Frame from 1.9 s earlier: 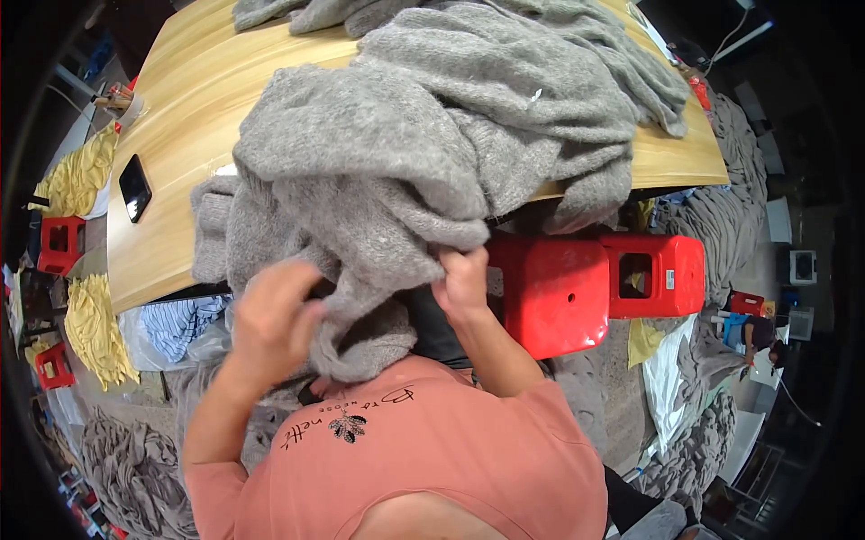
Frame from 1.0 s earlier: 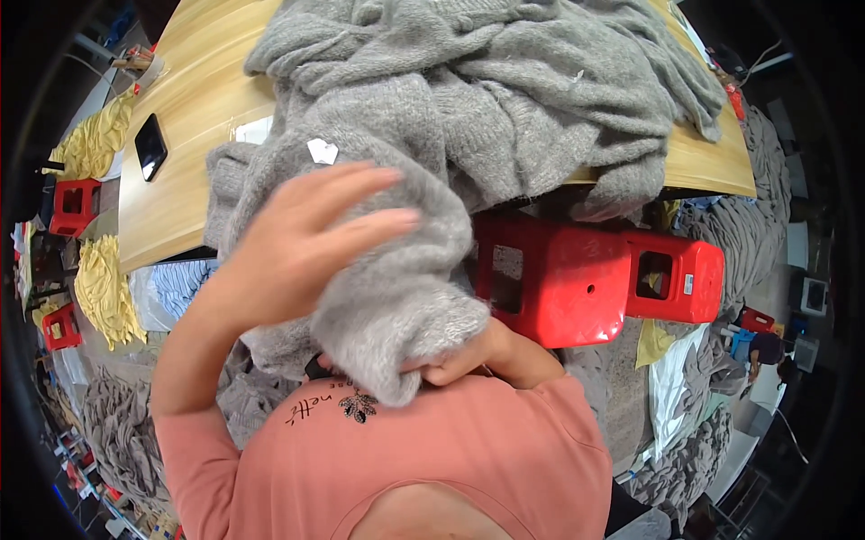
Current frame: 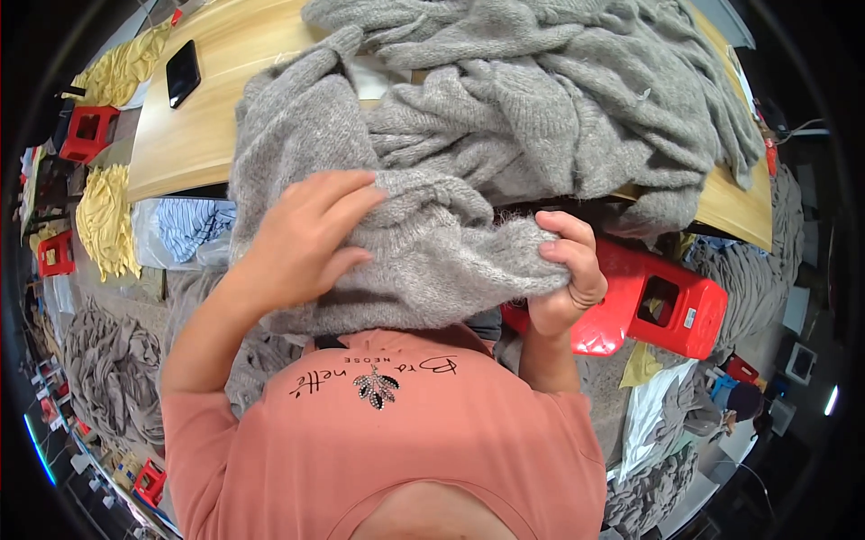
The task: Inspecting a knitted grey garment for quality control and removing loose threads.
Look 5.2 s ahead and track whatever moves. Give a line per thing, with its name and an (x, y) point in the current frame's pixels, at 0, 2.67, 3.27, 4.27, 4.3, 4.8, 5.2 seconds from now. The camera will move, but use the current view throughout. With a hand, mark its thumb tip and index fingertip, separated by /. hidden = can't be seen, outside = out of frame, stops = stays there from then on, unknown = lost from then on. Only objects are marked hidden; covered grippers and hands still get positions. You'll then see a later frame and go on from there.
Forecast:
grey knitted cardigan: (392, 250) (380, 252) (396, 280) (388, 258) (389, 254) (379, 250) (375, 258)
left hand: (353, 249)/(369, 199) (368, 192)/(381, 198) (379, 200)/(383, 168) (366, 180)/(374, 169) (351, 167)/(358, 153) (291, 135)/(292, 121) (355, 179)/(355, 163)
right hand: (538, 249)/(548, 247) (434, 197)/(432, 147) (433, 225)/(418, 202) (472, 214)/(473, 211) (489, 216)/(492, 212) (487, 278)/(492, 255) (477, 282)/(460, 265)

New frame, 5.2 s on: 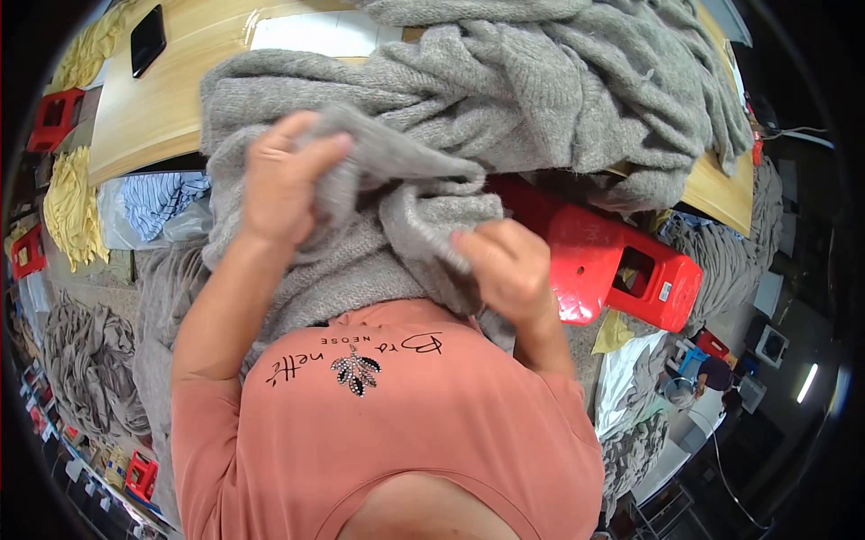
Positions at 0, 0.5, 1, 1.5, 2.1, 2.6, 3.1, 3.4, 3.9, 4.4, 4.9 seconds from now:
grey knitted cardigan: (365, 229) (287, 207) (283, 196) (278, 198) (271, 201) (275, 202) (286, 201) (362, 223) (374, 223) (288, 194) (280, 197)
left hand: (344, 141)/(343, 123) (404, 205)/(406, 208) (385, 206)/(397, 196) (371, 198)/(388, 178) (387, 206)/(385, 199) (391, 210)/(393, 208) (397, 178)/(395, 181) (361, 121)/(370, 114) (406, 165)/(407, 169) (407, 193)/(412, 188) (395, 184)/(398, 177)
right hand: (473, 255)/(457, 237) (429, 220)/(422, 214) (426, 215)/(415, 197) (421, 190)/(414, 174) (410, 194)/(410, 187) (404, 203)/(404, 201) (442, 172)/(445, 168) (448, 246)/(453, 224) (482, 252)/(478, 245) (433, 204)/(433, 200) (434, 199)/(419, 177)

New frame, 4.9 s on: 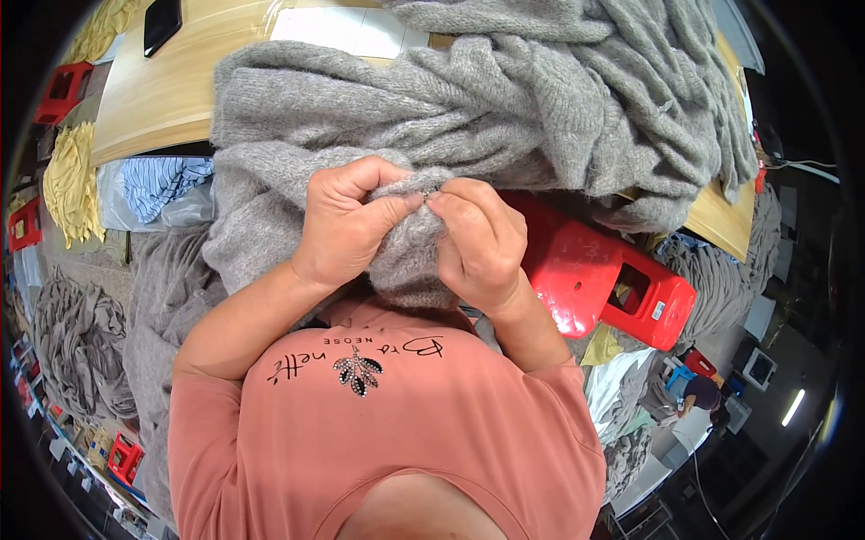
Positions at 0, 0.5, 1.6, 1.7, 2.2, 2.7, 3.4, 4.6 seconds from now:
grey knitted cardigan: (297, 200) (294, 199) (296, 195) (302, 196) (376, 229) (313, 204) (302, 196) (303, 191)
left hand: (417, 197)/(421, 190) (401, 194)/(417, 182) (408, 209)/(409, 204) (413, 219)/(414, 215) (386, 146)/(391, 143) (424, 208)/(433, 203) (417, 214)/(430, 208) (401, 194)/(418, 183)
right hand: (453, 214)/(443, 193) (446, 204)/(440, 183) (427, 212)/(429, 194) (421, 213)/(430, 208) (465, 260)/(463, 243) (422, 308)/(405, 293) (456, 227)/(443, 211) (456, 206)/(444, 183)

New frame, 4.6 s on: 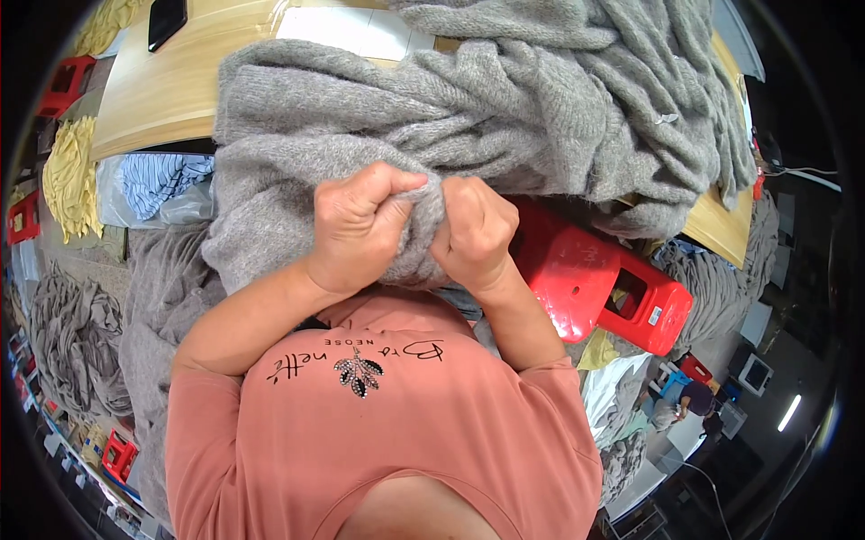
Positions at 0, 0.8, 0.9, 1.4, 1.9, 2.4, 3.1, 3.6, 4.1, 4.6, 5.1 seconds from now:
grey knitted cardigan: (304, 192) (305, 188) (308, 188) (295, 189) (289, 196) (379, 217) (376, 223) (309, 216) (308, 203) stops
left hand: (402, 195)/(419, 185) (393, 209)/(410, 199) (398, 213)/(415, 201) (377, 207)/(408, 186) (391, 201)/(401, 187) (384, 137)/(390, 141) (378, 139)/(384, 141) (421, 191)/(421, 198) (421, 243)/(427, 248) (412, 225)/(426, 219) (387, 228)/(417, 216)
right hand: (456, 208)/(445, 185) (434, 197)/(432, 180) (434, 197)/(434, 179) (448, 225)/(455, 201) (425, 213)/(427, 182) (464, 269)/(487, 246) (471, 253)/(479, 232) (423, 330)/(407, 313) (446, 259)/(445, 249) (444, 223)/(442, 219) (437, 231)/(438, 217)

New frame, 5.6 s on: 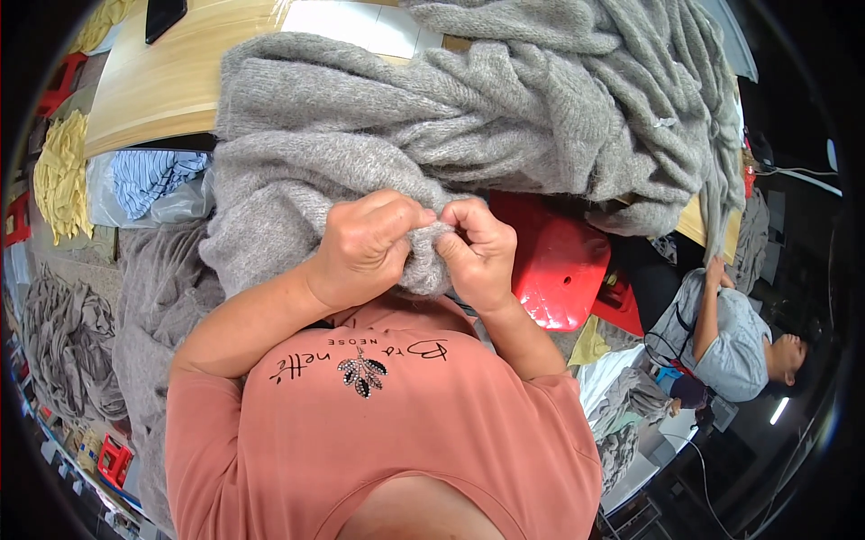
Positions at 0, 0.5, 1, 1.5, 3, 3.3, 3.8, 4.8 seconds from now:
grey knitted cardigan: (318, 196) (303, 199) (303, 191) (307, 193) (268, 240) (110, 349) outside (160, 320)
grey knitted cardigan: (446, 103) (446, 103) (446, 103) (446, 103) (446, 103) (446, 103) (446, 103) (523, 147)
left hand: (386, 231)/(423, 221) (377, 231)/(410, 218) (372, 225)/(394, 209) (370, 235)/(391, 227) (304, 263)/(296, 205) unknown
right hand: (433, 235)/(441, 224) (437, 231)/(434, 220) (432, 213)/(422, 200) (413, 236)/(409, 217) (405, 272)/(386, 254) (350, 216)/(344, 209) (355, 219)/(353, 211) (522, 215)/(523, 205)

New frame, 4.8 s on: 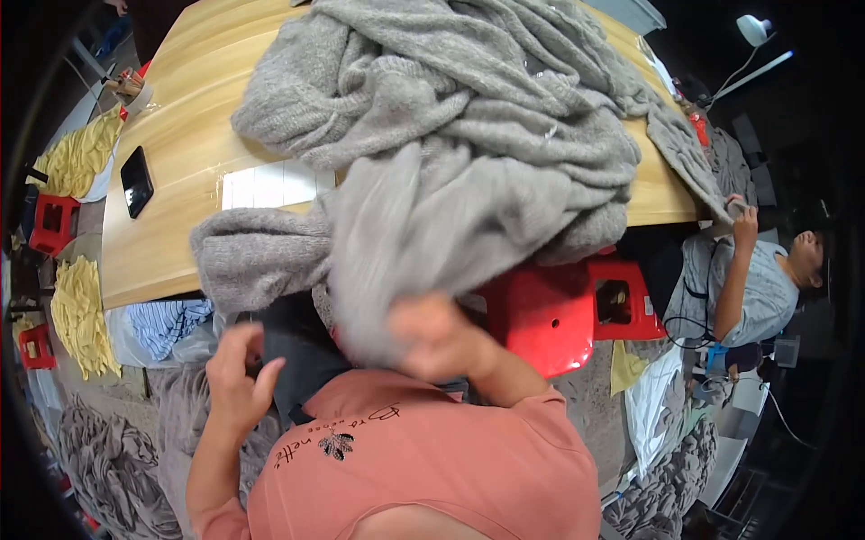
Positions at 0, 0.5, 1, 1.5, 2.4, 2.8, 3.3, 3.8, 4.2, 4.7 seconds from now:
grey knitted cardigan: (412, 236) (472, 275) (375, 301) (373, 310) (370, 322) (364, 324) (337, 340) (311, 354) (321, 344) (320, 340)
left hand: (276, 363)/(255, 331) (366, 325)/(364, 306) (140, 410)/(130, 387) (228, 364)/(219, 356) (261, 360)/(243, 314) (288, 406)/(278, 397) (260, 341)/(241, 316) (293, 409)/(292, 390) (301, 375)/(308, 357) (196, 378)/(188, 368)
right hand: (428, 294)/(426, 285) (390, 431)/(372, 418) (520, 259)/(521, 253) (501, 254)/(509, 243) (444, 370)/(434, 354) (488, 259)/(492, 260) (462, 324)/(464, 310) (349, 384)/(324, 321) (339, 376)/(330, 356) (406, 345)/(408, 326)

